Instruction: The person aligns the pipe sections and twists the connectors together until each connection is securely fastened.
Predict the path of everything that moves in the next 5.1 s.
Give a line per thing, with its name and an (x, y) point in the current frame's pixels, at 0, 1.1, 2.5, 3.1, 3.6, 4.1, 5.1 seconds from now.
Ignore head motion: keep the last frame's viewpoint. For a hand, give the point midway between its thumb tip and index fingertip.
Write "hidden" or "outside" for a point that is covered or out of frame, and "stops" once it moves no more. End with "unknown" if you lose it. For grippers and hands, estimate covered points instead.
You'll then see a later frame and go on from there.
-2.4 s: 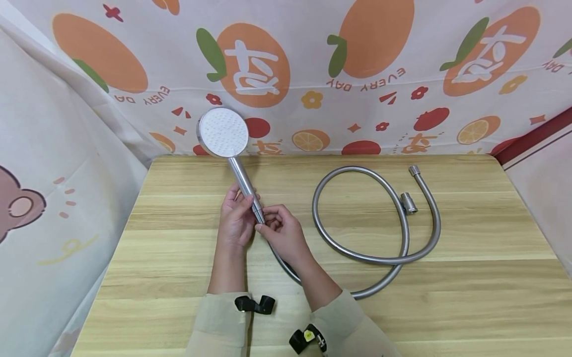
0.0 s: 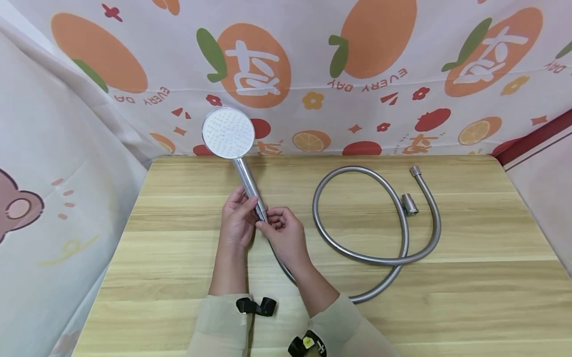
chrome shower head: (237, 156) (230, 169) (225, 178) (232, 183) stops
left hand: (239, 190) (236, 193) (229, 186) (242, 189) (242, 189) (252, 188) (388, 195)
right hand: (245, 218) (243, 224) (244, 228) (248, 220) (273, 202) (335, 192) (407, 180)

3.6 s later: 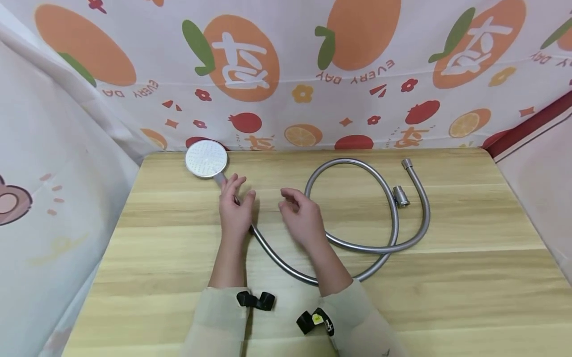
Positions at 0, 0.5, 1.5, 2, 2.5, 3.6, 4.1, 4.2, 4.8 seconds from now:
flexible metal shower hose: (345, 161) (345, 161) (341, 160) (342, 162) (343, 162) (347, 167) (341, 169) (339, 169) (319, 183)
small chrome connector fitting: (400, 195) (400, 195) (400, 195) (404, 197) (402, 195) (341, 187) (320, 193) (318, 191) (310, 184)
left hand: (233, 185) (243, 183) (378, 188) (400, 202) (404, 213) (338, 187) (300, 189) (298, 188) (291, 181)
right hand: (264, 197) (326, 185) (398, 173) (404, 174) (412, 162) (409, 151) (381, 150) (370, 155) (328, 173)

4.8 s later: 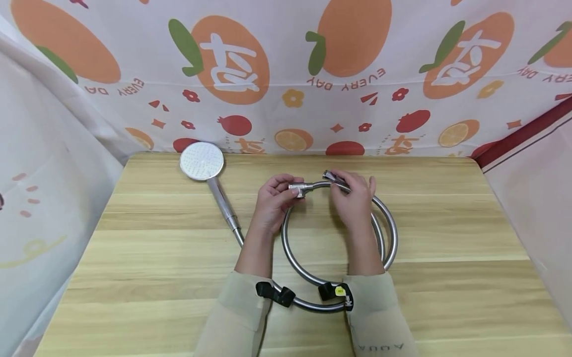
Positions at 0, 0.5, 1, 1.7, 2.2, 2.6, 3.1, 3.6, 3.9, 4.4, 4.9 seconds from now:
flexible metal shower hose: (309, 187) (299, 194) (294, 200) (292, 204) stops
small chrome connector fitting: (299, 188) (286, 188) (291, 188) (294, 188) (292, 186) (294, 187) stops
left hand: (280, 185) (265, 186) (272, 185) (278, 185) (275, 183) (277, 184) stops
right hand: (317, 178) (304, 185) (296, 191) (295, 192) (295, 192) (297, 186) (298, 194) (299, 184) (296, 194) stops

